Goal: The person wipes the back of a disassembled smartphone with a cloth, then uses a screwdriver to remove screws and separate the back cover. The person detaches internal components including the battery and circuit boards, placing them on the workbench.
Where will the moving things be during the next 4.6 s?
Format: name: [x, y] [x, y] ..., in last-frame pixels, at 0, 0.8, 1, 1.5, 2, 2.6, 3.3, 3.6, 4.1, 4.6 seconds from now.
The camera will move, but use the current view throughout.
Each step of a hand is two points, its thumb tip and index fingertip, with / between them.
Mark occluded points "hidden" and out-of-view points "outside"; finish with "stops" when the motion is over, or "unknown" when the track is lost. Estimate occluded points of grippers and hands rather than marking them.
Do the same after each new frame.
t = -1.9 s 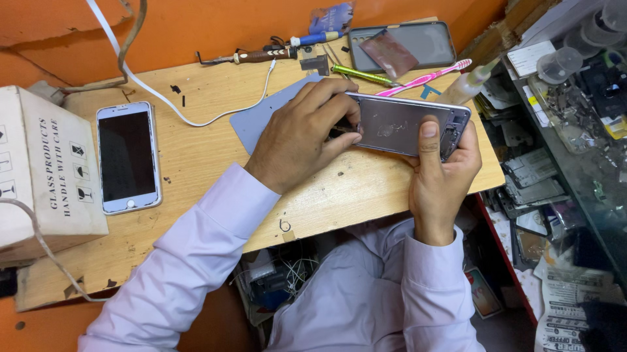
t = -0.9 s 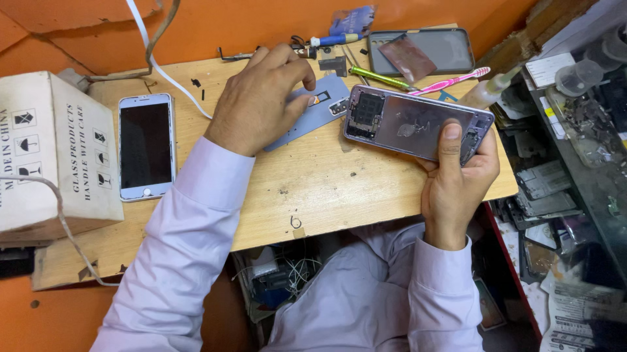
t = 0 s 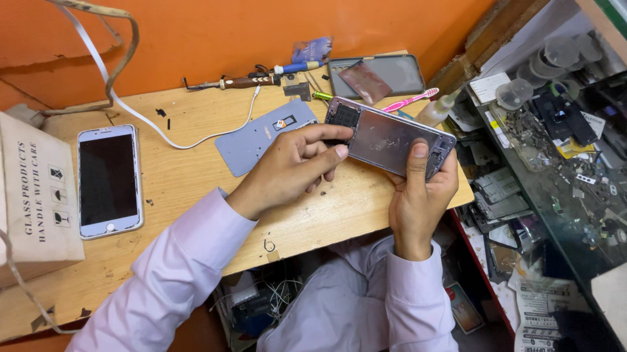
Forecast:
smartphone body with battery: [388, 140] [375, 147] [377, 150] [377, 155] [378, 156] [370, 161] [361, 148] [342, 135] [332, 137] [325, 142]
lavender phone midframe with metal plate: [388, 140] [375, 150] [377, 152] [377, 156] [378, 157] [370, 161] [361, 150] [342, 136] [331, 140] [323, 144]
left hand: [343, 153]/[351, 137] [320, 136]/[304, 119] [317, 146]/[304, 124] [318, 144]/[310, 133] [319, 147]/[314, 134] [354, 173]/[334, 149] [342, 153]/[326, 140] [327, 134]/[316, 119] [322, 123]/[305, 113] [320, 125]/[293, 113]
right hand: [425, 145]/[423, 133] [403, 162]/[412, 155] [402, 165]/[413, 157] [398, 167]/[409, 157] [399, 167]/[414, 158] [386, 165]/[402, 158] [352, 149]/[364, 114] [328, 122]/[362, 94] [321, 127]/[350, 104] [315, 131]/[346, 107]

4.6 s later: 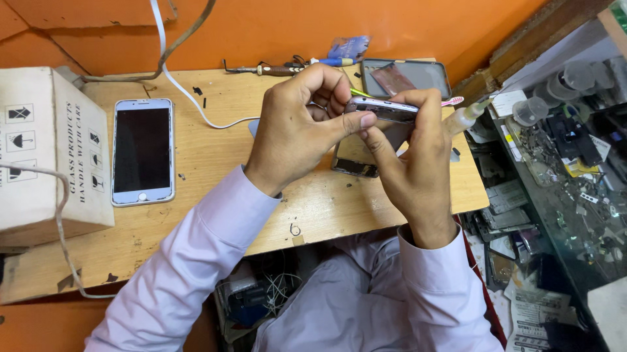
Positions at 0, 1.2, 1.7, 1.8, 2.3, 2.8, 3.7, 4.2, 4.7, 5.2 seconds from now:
smartphone body with battery: [372, 135] [346, 130] [344, 129] [350, 132] [401, 138] [410, 141] [409, 146] [404, 139] [400, 135] [426, 143]
lavender phone midframe with metal plate: [370, 137] [346, 132] [343, 131] [349, 133] [401, 139] [410, 144] [409, 147] [404, 141] [400, 135] [426, 143]
left hand: [372, 118]/[347, 104] [341, 122]/[324, 106] [335, 120]/[313, 99] [333, 115]/[311, 96] [348, 130]/[327, 120] [363, 154]/[344, 137] [356, 153]/[351, 139] [363, 155]/[355, 133] [366, 137]/[353, 122] [320, 193]/[319, 187]
right hand: [362, 124]/[397, 105] [332, 133]/[344, 115] [336, 150]/[352, 119] [353, 155]/[367, 123] [408, 142]/[430, 118] [402, 147]/[438, 121] [387, 149]/[432, 126] [384, 145]/[428, 123] [389, 136]/[429, 117] [419, 140]/[460, 131]

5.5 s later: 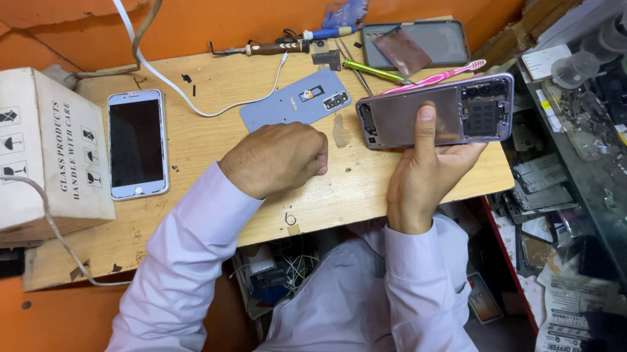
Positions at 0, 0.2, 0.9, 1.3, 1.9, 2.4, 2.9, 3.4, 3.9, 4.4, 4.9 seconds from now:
smartphone body with battery: [435, 112] [437, 112] [405, 117] [407, 107] [412, 108] [416, 99] [418, 100] [415, 98] [403, 99] [381, 107] [363, 122]
lavender phone midframe with metal plate: [435, 113] [437, 113] [405, 117] [407, 107] [406, 104] [413, 97] [415, 98] [412, 96] [401, 96] [372, 97] [351, 108]
left hand: [322, 165]/[313, 163] [314, 131]/[310, 130] [366, 127]/[350, 113] [382, 146]/[365, 91] [378, 170]/[381, 108] [370, 122]/[408, 86] [365, 128]/[393, 102] [370, 126]/[389, 102] [361, 120]/[367, 108] [326, 124]/[366, 84] [327, 125]/[367, 95]
right hand: [426, 110]/[474, 95] [426, 111]/[472, 95] [404, 110]/[433, 86] [445, 111]/[403, 76] [425, 112]/[422, 72] [364, 134]/[431, 88] [359, 135]/[429, 97] [354, 136]/[430, 94] [353, 135]/[428, 101] [369, 129]/[424, 81] [361, 137]/[391, 99]

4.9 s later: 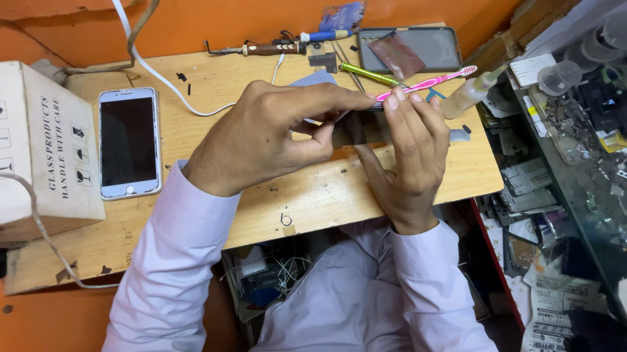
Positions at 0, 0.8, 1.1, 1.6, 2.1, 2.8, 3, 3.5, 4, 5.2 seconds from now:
smartphone body with battery: [362, 125] [425, 115] [423, 121] [421, 120] [424, 124] [378, 152] [373, 152] [371, 150] [363, 154] [393, 145]
lavender phone midframe with metal plate: [351, 110] [420, 112] [420, 117] [418, 114] [421, 118] [356, 143] [335, 138] [311, 128] [304, 135] [282, 110]
left hand: [328, 127]/[369, 98] [379, 166]/[394, 87] [385, 182]/[403, 113] [389, 175]/[396, 108] [390, 185]/[400, 114] [381, 136]/[368, 72] [365, 118]/[356, 75] [325, 83]/[345, 79] [332, 98]/[338, 82] [347, 122]/[330, 71]
right hand: [358, 140]/[390, 102] [364, 149]/[438, 90] [436, 162]/[422, 94] [434, 148]/[410, 102] [440, 146]/[411, 107] [382, 170]/[369, 121] [385, 166]/[364, 120] [401, 147]/[357, 127] [383, 153]/[353, 135] [439, 134]/[386, 109]

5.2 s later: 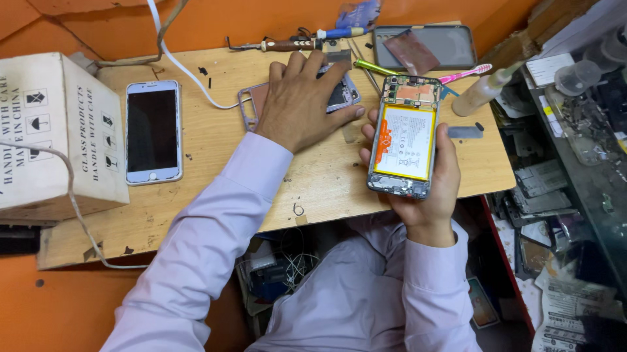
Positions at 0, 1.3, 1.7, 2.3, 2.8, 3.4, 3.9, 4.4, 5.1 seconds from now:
smartphone body with battery: [405, 136] [371, 146] [368, 150] [367, 150] [364, 152] [368, 159] [334, 163] stops
yellow-green precision screwdriver: [377, 68] [377, 68] [377, 68] [377, 68] [377, 68] [377, 68] [377, 68] [376, 69] [428, 102]
left hand: [360, 114]/[345, 65] [374, 129]/[382, 114] [373, 133]/[378, 117] [373, 132]/[378, 115] [371, 134]/[377, 116] outside/[303, 29] [335, 41]/[329, 64] [308, 34]/[314, 34] [364, 125]/[357, 118]
right hand: [450, 125]/[399, 102] [428, 129]/[429, 122] [410, 143]/[407, 138] [403, 146]/[401, 137] [398, 142]/[407, 139] [382, 152]/[385, 128] [342, 149]/[338, 134] [383, 70]/[387, 63] [403, 125]/[466, 84]

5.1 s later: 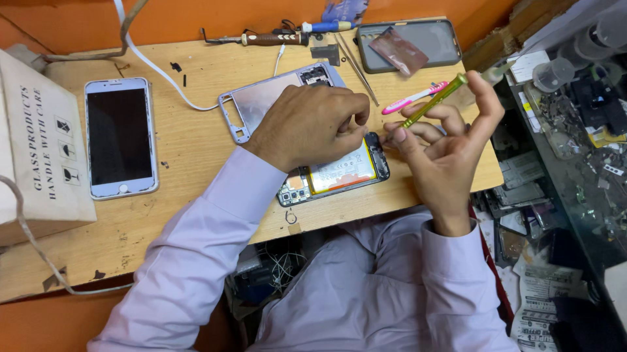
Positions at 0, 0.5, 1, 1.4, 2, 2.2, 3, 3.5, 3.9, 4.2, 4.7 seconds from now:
yellow-green precision screwdriver: [428, 106] [418, 117] [416, 117] [414, 125] [405, 127] [397, 130] [405, 126] [404, 129] [409, 125] [417, 125] [419, 115]
left hand: [360, 129]/[353, 122] [359, 149]/[351, 132] [359, 149]/[351, 132] [359, 149]/[351, 132] [358, 151]/[350, 132] [358, 150]/[352, 131] [363, 151]/[353, 132] [364, 151]/[354, 132] [362, 152]/[353, 131] [362, 151]/[353, 131] [360, 149]/[366, 132]
right hand: [402, 130]/[470, 87] [392, 141]/[446, 94] [392, 141]/[445, 93] [391, 140]/[432, 109] [388, 135]/[412, 108] [389, 140]/[413, 106] [394, 141]/[418, 104] [405, 132]/[416, 105] [397, 134]/[424, 101] [397, 129]/[429, 100] [398, 127]/[434, 94]

